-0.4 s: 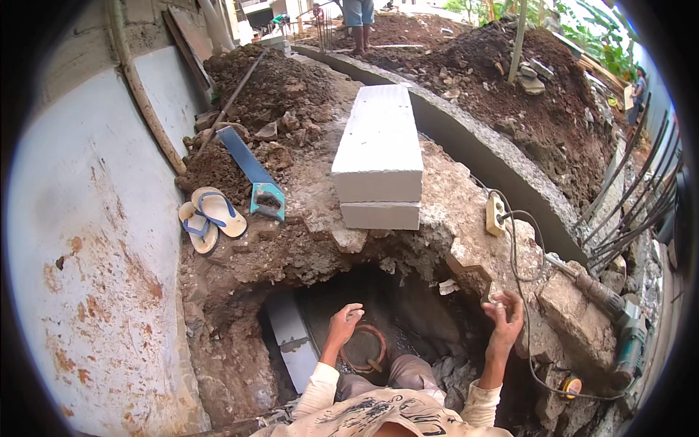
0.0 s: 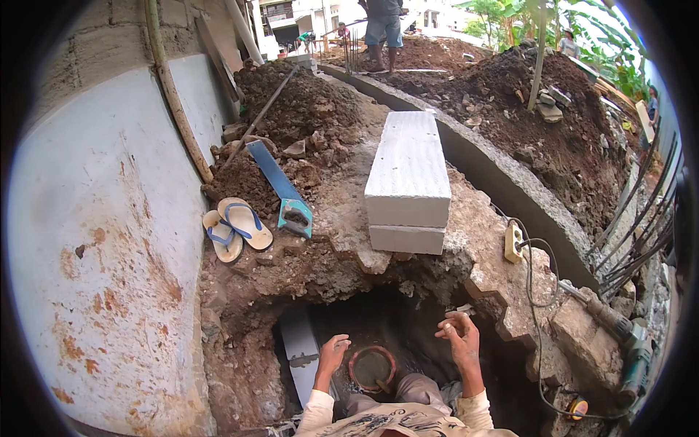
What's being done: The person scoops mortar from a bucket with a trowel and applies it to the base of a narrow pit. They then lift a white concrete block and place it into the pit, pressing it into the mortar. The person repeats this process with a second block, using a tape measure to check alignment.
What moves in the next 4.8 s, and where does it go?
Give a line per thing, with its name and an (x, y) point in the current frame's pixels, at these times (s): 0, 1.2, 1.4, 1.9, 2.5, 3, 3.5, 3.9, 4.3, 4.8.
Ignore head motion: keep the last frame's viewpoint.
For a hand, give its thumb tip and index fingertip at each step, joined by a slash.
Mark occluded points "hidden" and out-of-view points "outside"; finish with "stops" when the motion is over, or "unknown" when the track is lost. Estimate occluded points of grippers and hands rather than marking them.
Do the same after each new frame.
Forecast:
white concrete block: (408, 167) (418, 163) (437, 159) (434, 158) (429, 164) (414, 170) (427, 167) (412, 175) (346, 283) (354, 360)
left hand: (346, 342)/(347, 335) (391, 209)/(380, 207) (423, 206)/(405, 196) (425, 228)/(401, 200) (420, 229)/(390, 209) (383, 136)/(389, 142) (403, 150)/(408, 150) (404, 214)/(354, 186) (388, 348)/(359, 322) (404, 412)/(394, 393)
right hand: (446, 324)/(447, 315) (456, 177)/(443, 180) (474, 177)/(457, 179) (463, 165)/(451, 171) (464, 166)/(453, 172) (441, 141)/(427, 147) (453, 150)/(448, 139) (479, 164)/(470, 126) (420, 299)/(399, 217) (408, 389)/(383, 343)

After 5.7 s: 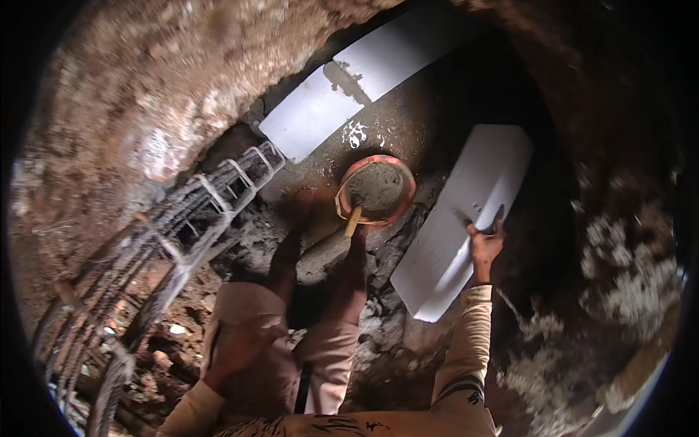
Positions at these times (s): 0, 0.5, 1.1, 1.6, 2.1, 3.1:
white concrete block: (464, 219) (490, 181) (492, 177) stops
orange mortar bucket: (376, 190) (376, 190) (376, 190) (380, 190) (370, 186) (397, 170)
wooden-handled trowel: (356, 212) (356, 212) (356, 212) (356, 212) (362, 227) (418, 279)
left hand: (281, 333)/(281, 317) (292, 280)/(291, 269) (316, 244)/(313, 236) (342, 207)/(337, 202) (347, 210)/(348, 212) (449, 164)/(456, 161)
right hand: (470, 223)/(503, 205) (506, 171)/(527, 169) (506, 164)/(524, 162) (380, 216)/(384, 215) (365, 230)/(368, 232) (402, 307)/(403, 304)

